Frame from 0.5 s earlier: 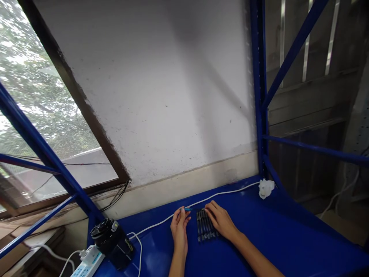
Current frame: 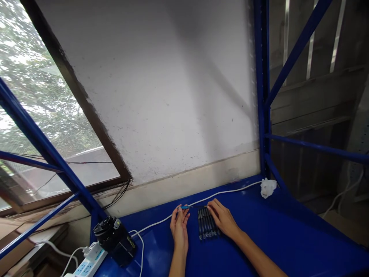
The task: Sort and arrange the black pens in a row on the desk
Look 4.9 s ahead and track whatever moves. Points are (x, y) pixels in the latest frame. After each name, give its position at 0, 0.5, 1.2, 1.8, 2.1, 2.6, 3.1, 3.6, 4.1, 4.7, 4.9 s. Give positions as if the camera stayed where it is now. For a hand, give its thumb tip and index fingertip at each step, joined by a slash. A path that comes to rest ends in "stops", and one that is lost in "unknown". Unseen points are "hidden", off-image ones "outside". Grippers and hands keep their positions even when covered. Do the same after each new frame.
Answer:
blue pen: (186, 207) (194, 208) (195, 208) (203, 211) stops
left hand: (181, 209)/(180, 206) (189, 208)/(189, 206) (189, 208)/(189, 206) (197, 211)/(198, 208) (196, 211)/(197, 208) (196, 211)/(196, 207) (195, 211)/(196, 208) (196, 211)/(194, 205) (197, 213)/(194, 205) (197, 213)/(194, 206) (196, 211)/(195, 208)
right hand: (210, 207)/(207, 210) (207, 211)/(205, 213) stops

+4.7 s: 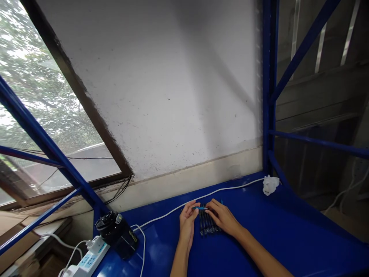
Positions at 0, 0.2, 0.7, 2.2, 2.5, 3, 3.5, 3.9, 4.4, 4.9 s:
blue pen: (204, 209) (205, 208) (202, 205) (217, 203) (231, 205) (233, 206) (225, 201) (206, 197) (183, 212) (184, 215)
left hand: (198, 209)/(195, 202) (197, 208)/(196, 204) (193, 206)/(191, 203) (198, 208)/(198, 202) (186, 204)/(189, 204) (187, 205)/(189, 204) (190, 205)/(192, 204) (199, 208)/(200, 203) (182, 203)/(184, 210) (185, 214)/(183, 217)
right hand: (207, 210)/(205, 210) (207, 210)/(205, 210) (208, 210)/(207, 206) (223, 189)/(222, 193) (235, 190)/(235, 196) (240, 194)/(241, 199) (233, 188)/(230, 192) (217, 192)/(212, 196) (210, 201)/(211, 209) (217, 204)/(216, 202)

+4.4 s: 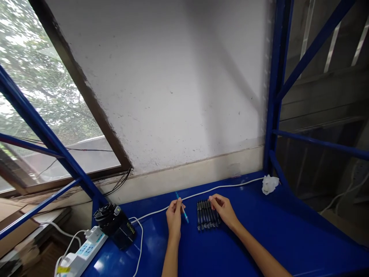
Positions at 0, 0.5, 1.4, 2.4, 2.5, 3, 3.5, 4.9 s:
black pen with gray grip: (198, 216) (198, 216) (196, 208) (198, 200) stops
left hand: (181, 198)/(183, 204) (183, 208)/(181, 211) (195, 213)/(196, 208) (196, 201)/(198, 197) (195, 200)/(196, 194) (194, 200)/(194, 200) (197, 201)/(196, 200) (197, 201)/(196, 197)
right hand: (210, 197)/(210, 205) (215, 200)/(215, 199) (211, 205)/(208, 204) (205, 206)/(201, 206) stops

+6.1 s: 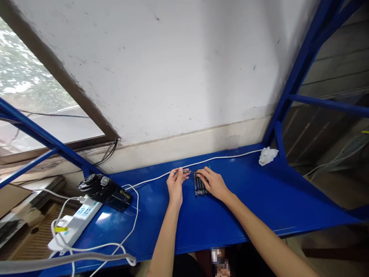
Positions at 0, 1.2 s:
left hand: (182, 168)/(182, 170) (193, 172)/(193, 170)

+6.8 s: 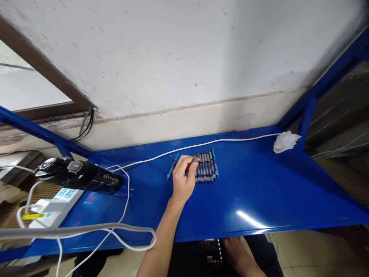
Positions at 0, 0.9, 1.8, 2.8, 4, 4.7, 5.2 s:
black pen with gray grip: (191, 164) (190, 163) (191, 164) (195, 200) (213, 227) (234, 213) (221, 151)
left hand: (195, 164)/(199, 163) (195, 166)/(199, 154) (197, 165)/(198, 161) (191, 196)/(195, 193) (210, 231)/(213, 222) (229, 251)/(230, 261) (210, 235)/(209, 223)
right hand: (227, 253)/(217, 243) (220, 244)/(215, 233) (216, 248)/(213, 228) unknown

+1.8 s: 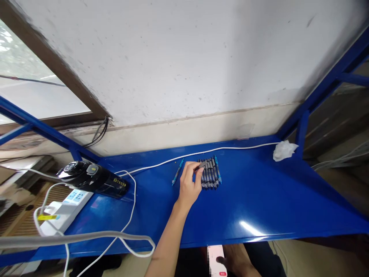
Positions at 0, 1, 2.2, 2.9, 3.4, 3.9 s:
black pen with gray grip: (197, 169) (200, 203) (218, 229) (238, 215) (223, 158) (220, 164)
left hand: (201, 170)/(203, 166) (197, 199)/(200, 197) (215, 231)/(218, 224) (233, 256)/(235, 268) (214, 245)/(212, 232) (216, 233)/(214, 235)

